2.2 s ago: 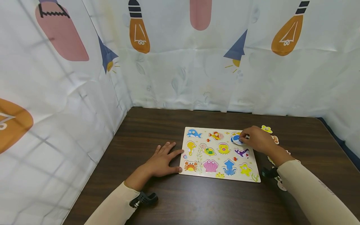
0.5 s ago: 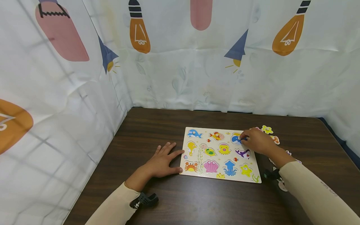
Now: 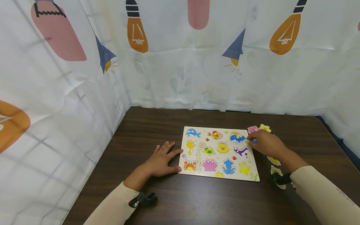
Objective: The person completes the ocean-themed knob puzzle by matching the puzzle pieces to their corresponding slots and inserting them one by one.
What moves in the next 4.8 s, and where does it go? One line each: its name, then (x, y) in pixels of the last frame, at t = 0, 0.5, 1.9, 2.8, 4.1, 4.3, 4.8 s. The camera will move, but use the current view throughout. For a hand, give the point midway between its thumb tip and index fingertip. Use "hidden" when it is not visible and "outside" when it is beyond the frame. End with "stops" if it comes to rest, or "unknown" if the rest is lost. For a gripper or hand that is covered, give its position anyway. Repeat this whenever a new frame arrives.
yellow seahorse puzzle piece: hidden hidden (268, 148) (269, 146) (270, 150) (267, 147) (257, 145)
right hand: (244, 144) (255, 148) (269, 151) (270, 152) (267, 151) (264, 150) (254, 149)

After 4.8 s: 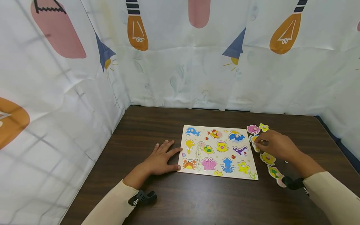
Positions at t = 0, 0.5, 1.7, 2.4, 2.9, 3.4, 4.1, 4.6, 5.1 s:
yellow seahorse puzzle piece: (256, 144) (245, 144) (222, 145) (212, 145) (207, 146) (202, 147) (196, 148) (191, 147) (189, 148)
right hand: (253, 148) (241, 148) (217, 148) (207, 148) (202, 148) (196, 149) (190, 148) (185, 148) (182, 149)

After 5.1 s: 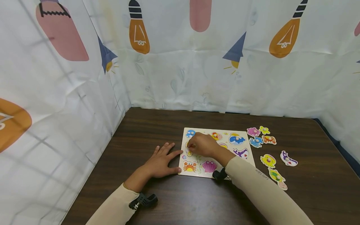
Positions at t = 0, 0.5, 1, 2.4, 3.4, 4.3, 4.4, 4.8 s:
right hand: (183, 151) (182, 151) (189, 151) (226, 151) (251, 161) (267, 172) (269, 174) (271, 179)

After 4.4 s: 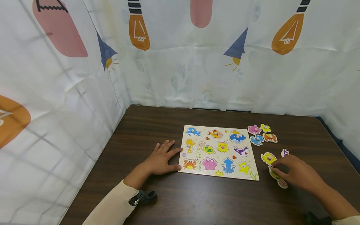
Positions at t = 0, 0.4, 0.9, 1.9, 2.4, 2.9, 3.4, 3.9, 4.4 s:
green turtle puzzle piece: (276, 176) (276, 175) (276, 174) (273, 172) (271, 170) (262, 162) (252, 158) (242, 153) (234, 150)
right hand: (269, 172) (271, 177) (273, 178) (272, 177) (272, 177) (262, 168) (252, 163) (242, 159) (232, 156)

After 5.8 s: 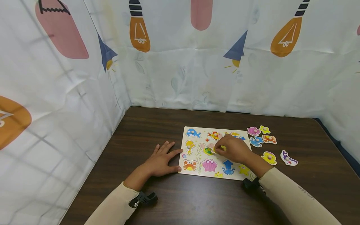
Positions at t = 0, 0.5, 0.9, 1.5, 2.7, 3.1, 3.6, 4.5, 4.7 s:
green turtle puzzle piece: (213, 149) (208, 149) stops
right hand: (210, 153) (205, 153) (203, 153) (200, 153) (212, 156) (222, 156) (236, 156) (255, 158) (257, 158)

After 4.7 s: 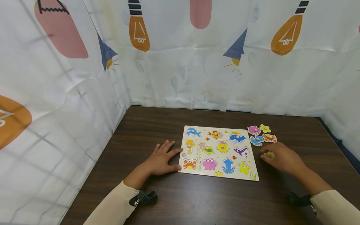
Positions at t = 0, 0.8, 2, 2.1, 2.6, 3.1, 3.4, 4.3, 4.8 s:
round yellow octopus puzzle piece: (269, 155) (267, 156) (256, 151) (253, 150) (242, 149) (235, 148) (230, 148) (223, 147) (221, 147)
right hand: (257, 157) (265, 160) (253, 154) (250, 153) (240, 151) (231, 151) (227, 150) (218, 150) (216, 150)

